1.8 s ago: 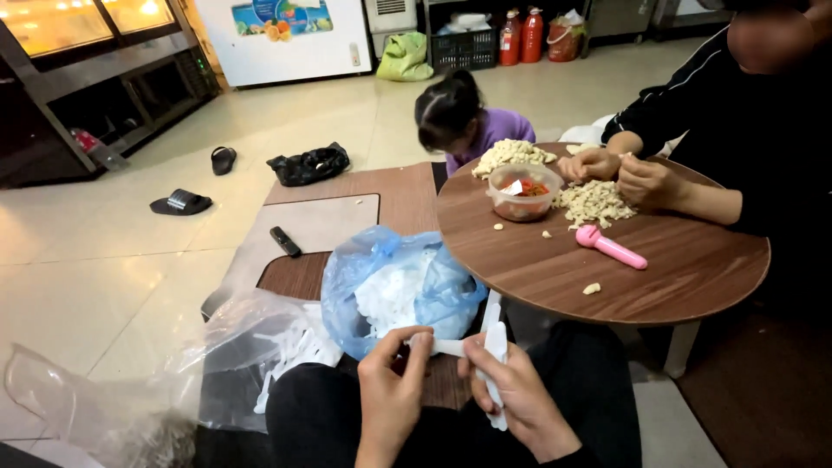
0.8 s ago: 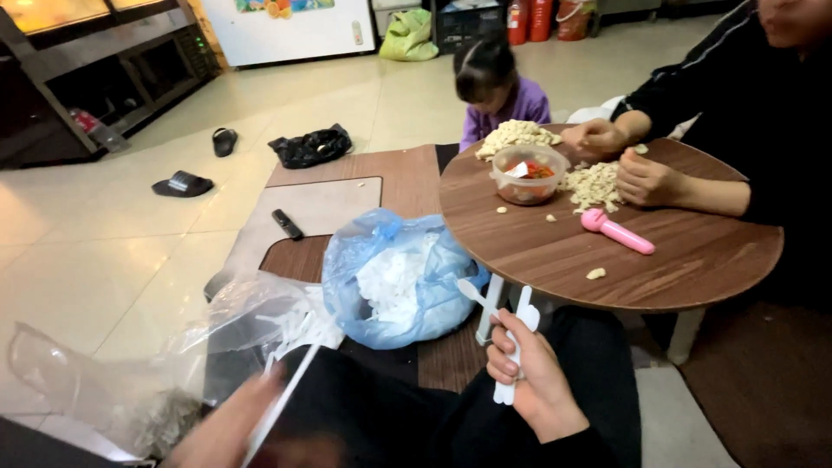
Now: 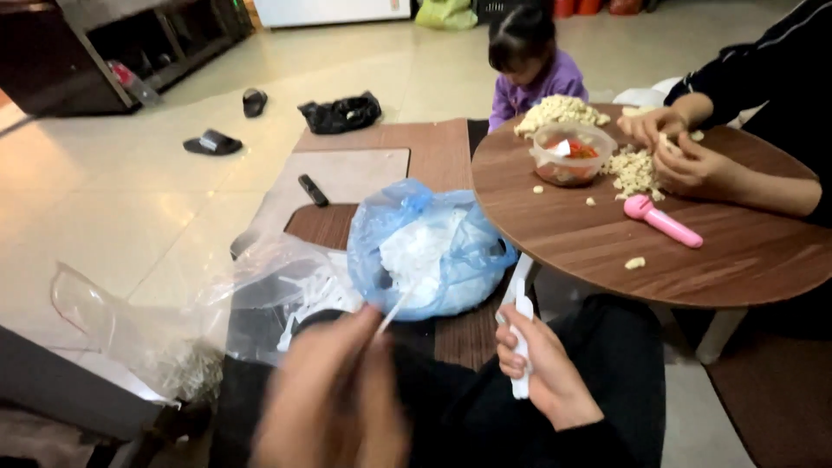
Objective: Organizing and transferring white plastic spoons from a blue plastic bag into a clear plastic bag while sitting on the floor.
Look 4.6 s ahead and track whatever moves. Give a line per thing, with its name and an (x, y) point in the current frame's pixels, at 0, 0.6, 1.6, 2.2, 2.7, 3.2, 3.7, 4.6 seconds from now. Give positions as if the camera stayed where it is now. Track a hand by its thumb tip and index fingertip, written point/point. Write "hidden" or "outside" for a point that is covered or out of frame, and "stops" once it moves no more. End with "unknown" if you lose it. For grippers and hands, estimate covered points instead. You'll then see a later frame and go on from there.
bunch of white plastic spoons: (521, 343) (511, 337) (515, 338) (495, 361) (517, 347) (502, 353) (521, 340) (506, 343)
white plastic spoon: hidden hidden hidden hidden hidden (477, 326) (354, 388) hidden
left hand: (368, 359)/(363, 347) (462, 320)/(451, 286) (396, 318)/(378, 288) (469, 310)/(477, 312) (471, 323)/(475, 311) (472, 322)/(487, 329) (374, 419)/(323, 395) (459, 326)/(463, 311)
right hand: (510, 313)/(501, 314) (505, 317)/(486, 313) (511, 319)/(492, 309) (480, 337)/(468, 353) (506, 312)/(487, 326) (486, 347)/(483, 366) (515, 315)/(494, 297) (483, 330)/(467, 334)

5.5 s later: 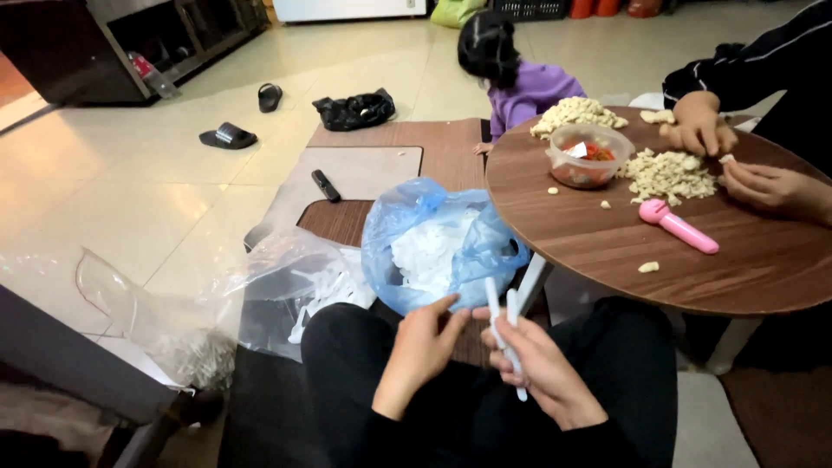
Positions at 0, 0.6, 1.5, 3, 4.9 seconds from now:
bunch of white plastic spoons: (511, 341) (512, 347) (530, 340) (527, 308) (484, 229)
left hand: (461, 314)/(453, 297) (473, 323)/(485, 304) (424, 283)/(422, 265) (403, 273)/(400, 255) (400, 330)/(394, 312)
right hand: (501, 315)/(478, 311) (512, 309)/(488, 312) (520, 307)/(500, 313) (536, 276)/(523, 269) (489, 217)/(462, 233)

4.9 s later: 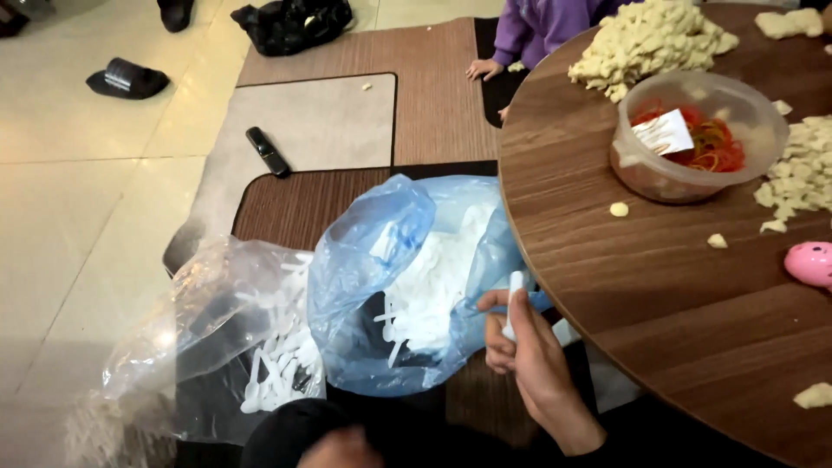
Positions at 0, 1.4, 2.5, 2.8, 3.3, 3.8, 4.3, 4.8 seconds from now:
bunch of white plastic spoons: (514, 307) outside (683, 413) hidden hidden hidden hidden hidden
left hand: (398, 447)/(386, 418) (799, 418)/(787, 409) (620, 416)/(640, 400) (450, 355)/(424, 319) (216, 415)/(225, 404) (308, 378)/(257, 363) (283, 399)/(271, 382) (257, 411)/(252, 389)
right hand: (522, 290)/(477, 309) outside (759, 437)/(744, 399) (551, 411)/(534, 394) (348, 406)/(332, 385) (392, 388)/(380, 358) (413, 407)/(397, 382) (434, 391)/(415, 375)

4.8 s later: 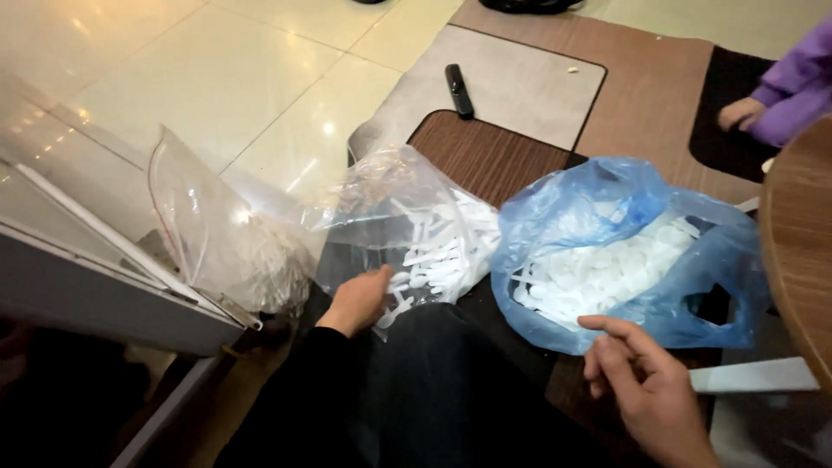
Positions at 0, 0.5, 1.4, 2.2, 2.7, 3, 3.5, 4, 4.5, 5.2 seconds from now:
bunch of white plastic spoons: hidden (403, 302) (392, 294) (532, 267) (672, 277) (653, 293) (636, 283) (650, 319) (659, 327) (683, 325)
blue plastic bag of spoons: (621, 257) (621, 257) (621, 257) (621, 257) (621, 257) (621, 257) (591, 243) (632, 241) stops
left hand: (382, 293)/(385, 275) (388, 292)/(384, 291) (378, 287)/(375, 280) (499, 293)/(521, 258) (665, 306)/(682, 252) (664, 311)/(666, 247) (537, 194)/(517, 151) (622, 269)/(623, 244) (630, 295)/(613, 304) (627, 284)/(629, 262)
right hand: (602, 347)/(580, 326) (581, 322)/(559, 312) (595, 330)/(570, 322) (589, 310)/(589, 251) (650, 281)/(646, 248) (649, 279)/(617, 270) (641, 258)/(624, 258) (637, 286)/(619, 295) (645, 307)/(628, 326) (669, 311)/(654, 311)

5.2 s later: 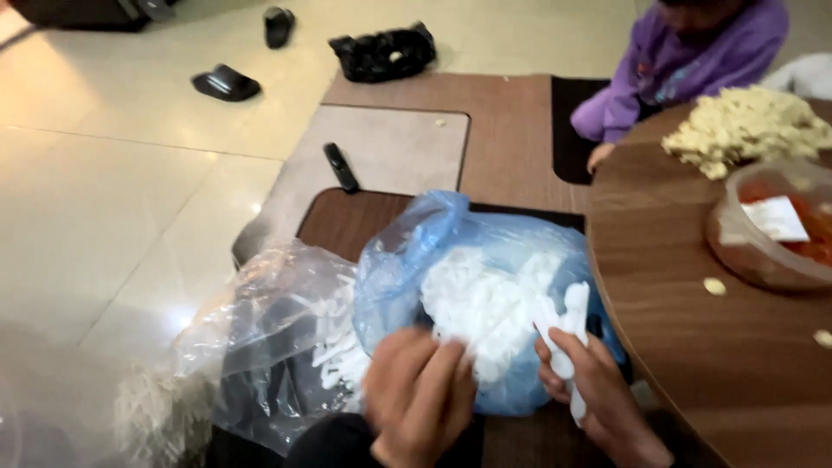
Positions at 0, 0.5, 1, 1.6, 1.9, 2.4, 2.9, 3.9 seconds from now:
bunch of white plastic spoons: (568, 341) (563, 316) (559, 298) (565, 333) (555, 325) (553, 326) (562, 327) (580, 321)
left hand: (466, 351)/(458, 332) (478, 324)/(469, 302) (493, 332)/(489, 338) (463, 320)/(459, 318) (478, 315)/(475, 289) (491, 323)/(489, 335) (452, 301)/(447, 291) (419, 336)/(433, 330)

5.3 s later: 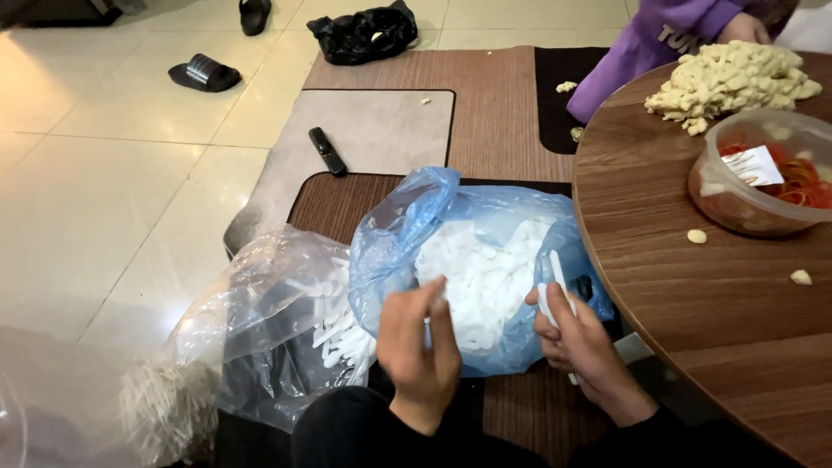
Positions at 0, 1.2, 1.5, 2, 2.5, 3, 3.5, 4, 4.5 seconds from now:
bunch of white plastic spoons: (556, 302) (545, 312) (556, 310) (569, 310) (563, 311) (532, 330) (543, 317) (561, 309) (531, 317)
white plastic spoon: hidden hidden hidden hidden hidden (489, 311) (520, 323) (408, 309) hidden
left hand: (447, 297)/(446, 282) (482, 295)/(487, 317) (517, 315)/(521, 344) (453, 291)/(452, 275) (486, 314)/(473, 274) (496, 314)/(496, 323) (527, 345)/(519, 302) (420, 316)/(413, 286) (505, 323)/(472, 266)
right hand: (553, 284)/(523, 303) (528, 315)/(516, 304) (534, 313)/(522, 311) (546, 300)/(531, 300) (547, 291)/(523, 303) (511, 322)/(496, 339) (530, 312)/(522, 323) (547, 296)/(533, 306) (520, 313)/(503, 312)

